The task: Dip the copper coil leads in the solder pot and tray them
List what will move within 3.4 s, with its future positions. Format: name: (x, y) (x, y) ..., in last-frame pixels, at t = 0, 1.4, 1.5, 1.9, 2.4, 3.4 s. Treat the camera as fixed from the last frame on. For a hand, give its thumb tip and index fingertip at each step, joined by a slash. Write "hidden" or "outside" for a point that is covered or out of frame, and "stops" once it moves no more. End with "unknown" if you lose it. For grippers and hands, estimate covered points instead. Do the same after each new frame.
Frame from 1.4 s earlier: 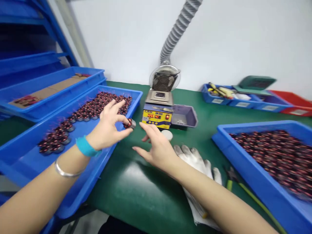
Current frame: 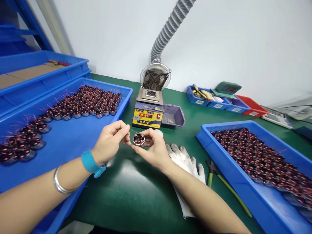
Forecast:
copper coil: (139, 139) (140, 140) (140, 139) (141, 139) (162, 105) (157, 82)
left hand: (132, 126)/(128, 136) (134, 131)/(129, 131) (134, 132)/(130, 131) (130, 128)/(126, 130) (135, 130)/(134, 134) (140, 141)/(136, 142)
right hand: (130, 146)/(139, 138) (132, 146)/(140, 138) (133, 144)/(141, 137) (132, 147)/(142, 138) (155, 106)/(158, 106) (154, 80)/(158, 81)

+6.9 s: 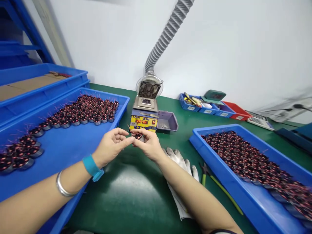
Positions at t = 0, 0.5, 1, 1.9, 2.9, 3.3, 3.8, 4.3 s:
copper coil: (138, 136) (154, 121) (156, 88) (138, 134) (142, 142) (141, 145) (144, 139) (155, 115)
left hand: (134, 136)/(128, 135) (139, 152)/(133, 149) (138, 156)/(132, 153) (123, 125)/(120, 135) (130, 136)/(127, 142) (124, 130)/(123, 135) (116, 120)/(111, 130) (137, 148)/(133, 147)
right hand: (130, 139)/(131, 132) (149, 115)/(150, 112) (150, 83)/(153, 87) (132, 140)/(133, 128) (136, 152)/(134, 136) (136, 155)/(133, 138) (138, 147)/(138, 133) (147, 118)/(149, 112)

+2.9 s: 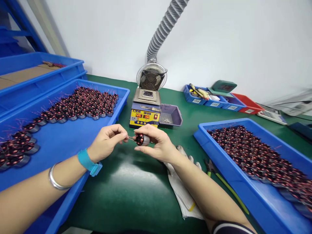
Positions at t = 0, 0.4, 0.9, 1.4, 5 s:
copper coil: (142, 140) (141, 143) (144, 137) (157, 109) hidden
bunch of copper coils: (17, 151) (17, 151) (17, 151) hidden (6, 153)
left hand: (128, 133)/(125, 139) (122, 126)/(121, 131) (112, 115)/(106, 126) (137, 145)/(133, 144) (22, 122)/outside
right hand: (135, 151)/(133, 133) (135, 154)/(132, 136) (138, 146)/(137, 130) (148, 112)/(150, 105) (112, 186)/(112, 177)

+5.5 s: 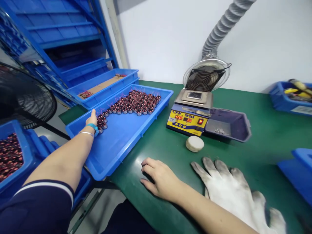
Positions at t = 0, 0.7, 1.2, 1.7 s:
copper coil: hidden hidden (137, 122) (175, 135)
bunch of copper coils: (105, 123) (121, 122) (119, 116) (119, 116)
right hand: (142, 180)/(143, 174) (144, 175)/(146, 170) (151, 156)/(155, 143) (168, 141)/(174, 131)

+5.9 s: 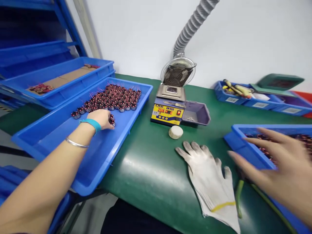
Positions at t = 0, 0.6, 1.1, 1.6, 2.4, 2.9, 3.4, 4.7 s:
copper coil: (112, 120) (135, 118) (158, 134) (156, 141) (183, 76) (183, 75) (183, 74) (161, 148)
left hand: (116, 128)/(109, 123) (140, 115)/(134, 114) (161, 126)/(156, 128) (137, 99)/(135, 107) (158, 143)/(151, 139) (158, 144)/(151, 140) (158, 145)/(151, 139) (171, 154)/(166, 147)
right hand: (221, 150)/(220, 137) (143, 141)/(149, 123) (160, 141)/(157, 130) (158, 151)/(152, 137) (180, 69)/(181, 75) unknown

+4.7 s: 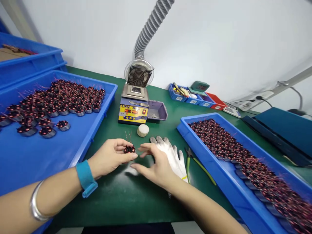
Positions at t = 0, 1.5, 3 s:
copper coil: (129, 151) (125, 174) (121, 180)
green-handled cutting pliers: (193, 160) (193, 160) (156, 189)
left hand: (139, 155)/(134, 148) (136, 184)/(131, 171) (133, 191)/(131, 178)
right hand: (136, 162)/(142, 147) (191, 192)/(196, 171) (155, 202)/(141, 186)

